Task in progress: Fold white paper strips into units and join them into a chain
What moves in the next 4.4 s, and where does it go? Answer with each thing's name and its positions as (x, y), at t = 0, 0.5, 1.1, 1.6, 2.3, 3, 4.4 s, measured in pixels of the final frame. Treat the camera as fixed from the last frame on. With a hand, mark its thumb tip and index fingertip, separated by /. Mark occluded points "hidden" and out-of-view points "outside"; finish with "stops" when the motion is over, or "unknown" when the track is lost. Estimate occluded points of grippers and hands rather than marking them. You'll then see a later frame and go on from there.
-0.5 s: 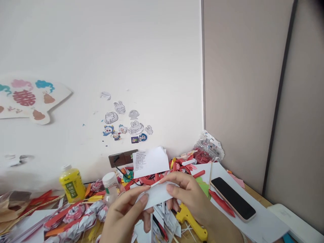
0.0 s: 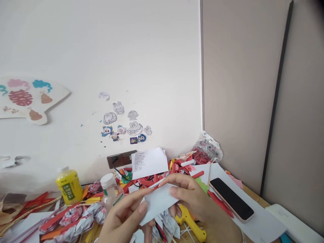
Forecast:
white paper strip: (158, 202) (158, 206) (157, 202) (156, 202) (156, 205) (153, 201) (143, 209)
right hand: (169, 191)/(160, 187) (167, 194)/(164, 199) (162, 196)/(160, 197) (160, 202)/(158, 204) (164, 199)/(160, 206) (162, 203)/(157, 203) (140, 224)/(150, 222)

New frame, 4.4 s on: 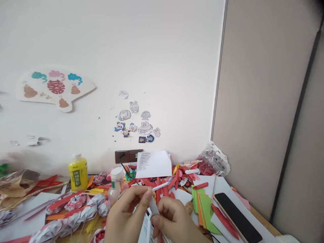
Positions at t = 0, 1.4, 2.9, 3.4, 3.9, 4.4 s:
white paper strip: (153, 206) (148, 218) hidden hidden hidden hidden
white paper strip: hidden hidden hidden (147, 185) (153, 187) (154, 191)
left hand: (153, 191)/(153, 195) (145, 192)/(144, 210) (140, 184)/(130, 202) (146, 188)/(147, 184) (152, 185)/(150, 174) (157, 189)/(157, 177)
right hand: (149, 220)/(157, 221) (148, 237)/outside (125, 241)/(126, 239) (150, 189)/(152, 193) (159, 185)/(157, 192) (157, 187)/(158, 195)

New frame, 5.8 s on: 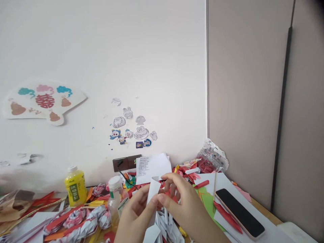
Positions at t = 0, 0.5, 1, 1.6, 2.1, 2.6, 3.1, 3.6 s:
white paper strip: (153, 196) (159, 203) (159, 210) (159, 217) (159, 223) (159, 225) (162, 221) (177, 198)
left hand: (161, 192)/(160, 183) (168, 199)/(170, 209) (169, 201)/(168, 213) (167, 198)/(169, 218) (167, 198)/(169, 217) (168, 199)/(169, 216) (169, 199)/(172, 214) (171, 205)/(175, 225)
right hand: (163, 194)/(161, 182) (164, 193)/(168, 198) (164, 192)/(165, 199) (166, 194)/(170, 202) (162, 193)/(164, 202) (163, 193)/(164, 200) (166, 192)/(167, 199) (190, 171)/(191, 180)

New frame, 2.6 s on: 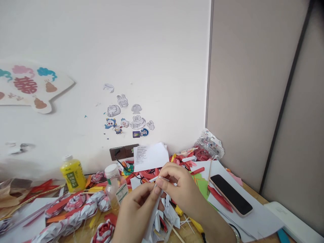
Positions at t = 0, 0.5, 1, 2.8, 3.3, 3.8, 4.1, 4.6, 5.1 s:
white paper strip: (154, 209) (158, 205) (172, 184) (214, 217) (169, 192) (165, 193) (165, 191) (171, 191) (166, 203)
left hand: (163, 185)/(164, 200) (165, 185)/(167, 198) (167, 191)/(170, 208) unknown
right hand: (159, 180)/(159, 187) (162, 179)/(162, 186) (187, 158)/(188, 167) (216, 206)/(215, 221) (165, 187)/(178, 202) (167, 182)/(175, 195) (165, 185)/(162, 181) (171, 188)/(169, 186) (162, 198)/(163, 197)

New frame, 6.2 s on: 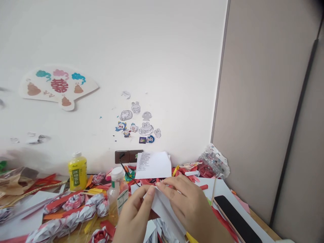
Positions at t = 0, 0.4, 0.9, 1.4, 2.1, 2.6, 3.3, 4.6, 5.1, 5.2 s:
white paper strip: (166, 211) (169, 215) (174, 210) (175, 213) (174, 215) (179, 216) (167, 182) (165, 174) (158, 172) (163, 174)
left hand: (158, 188)/(162, 191) (165, 195)/(169, 195) (163, 192)/(166, 195) (163, 193)/(167, 197) (164, 195)/(166, 201) (165, 197)/(166, 208) (157, 187)/(156, 188) (168, 190)/(159, 185) (166, 190)/(161, 189) (167, 191)/(163, 194)
right hand: (173, 194)/(155, 186) (167, 194)/(163, 193) (169, 190)/(165, 192) (167, 194)/(165, 194) (167, 194)/(163, 194) (172, 191)/(164, 190) (168, 198)/(161, 199) (167, 191)/(163, 185) (175, 179)/(171, 174) (171, 184)/(170, 185)

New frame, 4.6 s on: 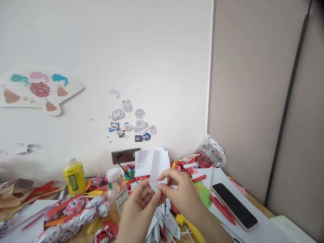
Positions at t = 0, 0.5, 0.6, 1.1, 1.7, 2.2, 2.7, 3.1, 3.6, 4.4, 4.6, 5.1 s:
white paper strip: (159, 171) (151, 170) (157, 171) (157, 174) (160, 175) (160, 175) (158, 200) (160, 203) (163, 203) (165, 207) (167, 206) (152, 171)
left hand: (162, 187)/(154, 182) (160, 187)/(156, 186) (161, 188)/(158, 191) (160, 186)/(159, 194) (167, 192)/(163, 191) (169, 193)/(163, 193) (155, 188)/(154, 193) (153, 185)/(157, 192) (158, 188)/(161, 199) (159, 191)/(160, 203) (158, 191)/(158, 205) (148, 181)/(145, 181)
right hand: (162, 187)/(158, 183) (169, 175)/(165, 170) (165, 181)/(165, 182) (161, 191)/(160, 194) (165, 190)/(161, 192) (168, 177)/(166, 176) (160, 187)/(158, 188) (159, 189)/(151, 188) (160, 186)/(155, 189) (161, 190)/(157, 193) (163, 187)/(156, 186) (158, 194)/(149, 194)

